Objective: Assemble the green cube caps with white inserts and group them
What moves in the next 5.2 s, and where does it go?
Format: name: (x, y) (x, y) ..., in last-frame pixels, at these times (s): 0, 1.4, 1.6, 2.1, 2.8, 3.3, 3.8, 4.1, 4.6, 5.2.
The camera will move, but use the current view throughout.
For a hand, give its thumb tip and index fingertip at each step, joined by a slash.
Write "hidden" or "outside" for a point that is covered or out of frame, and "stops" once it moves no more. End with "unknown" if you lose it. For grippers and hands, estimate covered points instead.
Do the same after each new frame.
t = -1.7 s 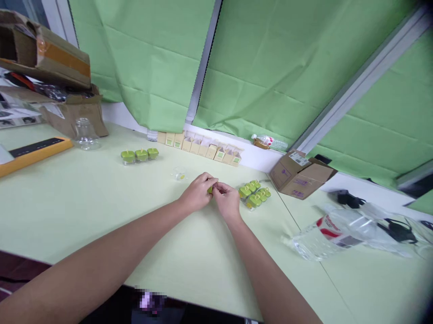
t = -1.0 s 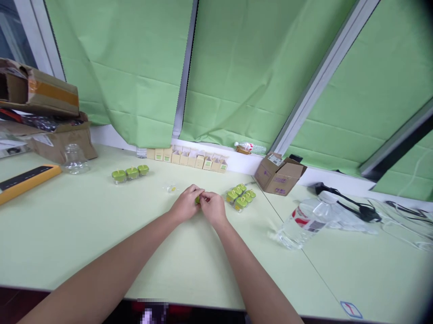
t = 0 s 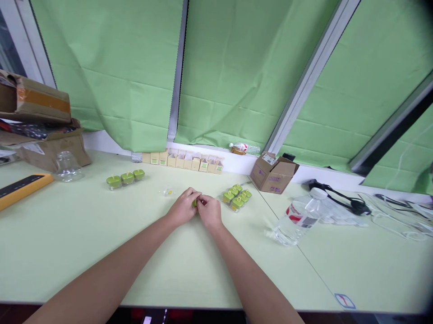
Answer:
green cube cap: (196, 202) (200, 196) (200, 196) (198, 197) (198, 197) (198, 198) (198, 196) (198, 194) (189, 190) (189, 192)
left hand: (195, 205)/(206, 196) (199, 195)/(196, 204) (198, 194)/(193, 205) (197, 193)/(192, 204) (197, 195)/(192, 204) (197, 196)/(191, 205) (198, 194)/(194, 203) (199, 191)/(199, 197) (191, 186)/(190, 191) (190, 186)/(190, 191)
right hand: (200, 201)/(195, 203) (199, 195)/(201, 196) (198, 195)/(201, 195) (196, 196)/(200, 194) (196, 197)/(200, 195) (196, 198)/(201, 196) (197, 196)/(200, 194) (198, 194)/(199, 193) (199, 204)/(199, 196) (199, 200)/(201, 191)

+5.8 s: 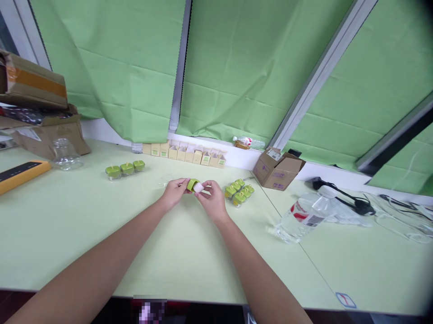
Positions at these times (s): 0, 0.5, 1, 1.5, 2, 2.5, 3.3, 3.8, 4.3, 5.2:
green cube cap: (192, 185) (192, 186) (192, 185) (192, 185) (190, 184) (190, 185) (190, 184) (195, 194) (198, 197) (194, 196)
small white insert: (198, 187) (197, 188) (197, 187) (197, 186) (194, 185) (195, 186) (194, 185) (199, 199) (200, 203) hidden
small clear cube cup: (166, 184) (166, 184) (166, 184) (166, 184) (166, 184) (166, 184) (166, 184) (166, 184) (170, 179) (194, 201)
left hand: (192, 179)/(195, 183) (193, 180)/(195, 185) (193, 179)/(195, 183) (193, 179)/(196, 183) (192, 180)/(195, 182) (194, 181)/(197, 182) (194, 182)/(196, 183) (199, 188)/(198, 193) (181, 174)/(182, 172) (200, 208)/(202, 184)
right hand: (197, 193)/(203, 187) (195, 194)/(196, 185) (196, 193)/(196, 184) (196, 193)/(196, 185) (194, 192)/(198, 179) (201, 186)/(209, 175) (205, 186)/(210, 178) (199, 189)/(198, 188) (196, 195)/(197, 195) (198, 191)/(194, 192)

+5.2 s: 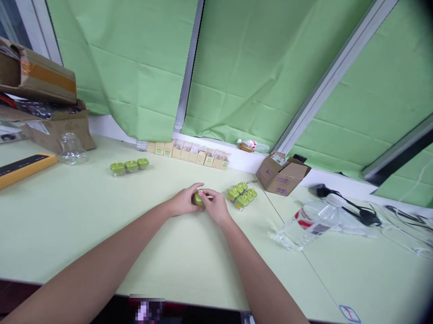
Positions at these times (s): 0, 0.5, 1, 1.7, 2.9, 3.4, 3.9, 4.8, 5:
green cube cap: (198, 197) (209, 198) (224, 198) hidden (226, 195) stops
small clear cube cup: (197, 202) (209, 203) (223, 203) hidden (227, 202) stops
green cube cap: (143, 162) (143, 162) (143, 162) (151, 163) (192, 200) (189, 198) (196, 189) (200, 191) (201, 191)
small clear cube cup: (143, 167) (143, 167) (143, 167) hidden (191, 204) (187, 202) (188, 191) (190, 193) (187, 189)
left hand: (202, 210)/(205, 185) (201, 198)/(201, 183) (183, 182)/(185, 175) (159, 171)/(158, 162) (195, 196)/(194, 193) (189, 205)/(200, 184) (194, 200)/(200, 186) (192, 196)/(202, 188) (191, 193)/(196, 187)
right hand: (201, 192)/(197, 193) (213, 192)/(212, 195) (230, 191)/(230, 193) (211, 191)/(212, 187) (202, 202)/(198, 193) (195, 197)/(194, 192) (204, 185)/(202, 185) (198, 193)/(199, 191) (198, 192)/(201, 190)

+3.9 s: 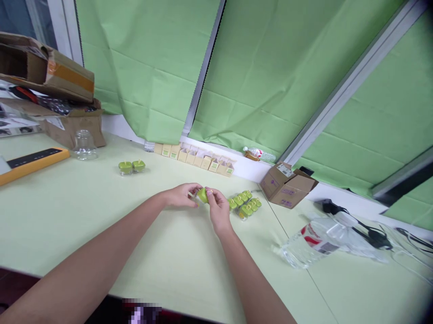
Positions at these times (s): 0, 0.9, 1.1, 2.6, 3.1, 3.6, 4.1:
green cube cap: (202, 195) (206, 197) (206, 198) (202, 197) (201, 200) (197, 195) (194, 191)
small clear cube cup: (194, 196) (196, 199) (193, 194) (178, 189) stops
left hand: (198, 206)/(204, 192) (196, 202)/(206, 194) (195, 198)/(200, 192) (200, 206)/(213, 193) (202, 204)/(214, 197) (201, 204)/(212, 199) (194, 197)/(199, 190)
right hand: (209, 192)/(207, 191) (202, 198)/(203, 196) (203, 198)/(205, 196) (203, 198)/(203, 195) (203, 198)/(205, 196) (201, 198)/(201, 199) (207, 200)/(206, 199)

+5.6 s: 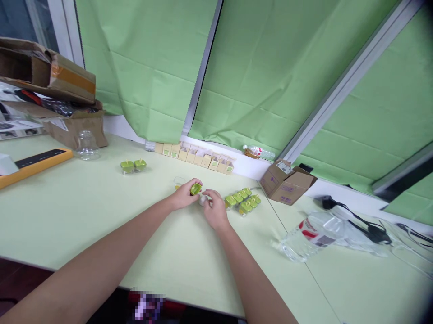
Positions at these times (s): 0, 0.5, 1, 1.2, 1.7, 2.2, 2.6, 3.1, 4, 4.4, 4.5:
green cube cap: (196, 189) (203, 191) (200, 190) (199, 189) (196, 187) (194, 187) (195, 188) (195, 187) (202, 195) stops
left hand: (199, 196)/(202, 187) (205, 202)/(214, 189) (204, 203)/(219, 192) (204, 201)/(218, 191) (197, 193)/(203, 183) (195, 193)/(202, 184) (195, 194)/(202, 184) (197, 194)/(202, 185) (201, 199)/(214, 190) stops
right hand: (207, 201)/(200, 193) (206, 194)/(203, 190) (208, 194)/(207, 193) (209, 194)/(207, 192) (214, 189)/(215, 191) (209, 192)/(211, 192) (206, 194)/(208, 191) (209, 191)/(209, 190) (207, 195)/(204, 193) (207, 197)/(202, 199) (207, 196)/(202, 198)

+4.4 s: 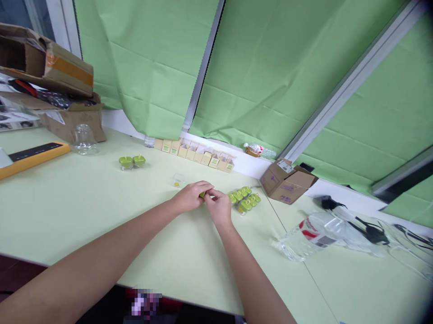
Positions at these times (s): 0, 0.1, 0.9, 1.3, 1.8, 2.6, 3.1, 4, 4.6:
green cube cap: (203, 194) (203, 193) (207, 188) (207, 189) (205, 192) (200, 178) (199, 179) (201, 182) (201, 184)
small white insert: (202, 199) (202, 199) (202, 199) (202, 199) (202, 199) (202, 198) (211, 186) (206, 184) (204, 186)
left hand: (199, 196)/(215, 190) (200, 196)/(215, 189) (206, 187)/(209, 186) (204, 186)/(205, 186) (202, 187)/(205, 189) (200, 177)/(199, 178) (199, 176)/(199, 178) (203, 180)/(203, 180) (204, 180)/(204, 183)
right hand: (207, 194)/(202, 196) (207, 194)/(202, 196) (208, 190)/(207, 187) (210, 188)/(210, 183) (205, 191)/(205, 187) (202, 202)/(202, 192) (208, 191)/(212, 182) (207, 192)/(208, 180) (208, 192)/(204, 181)

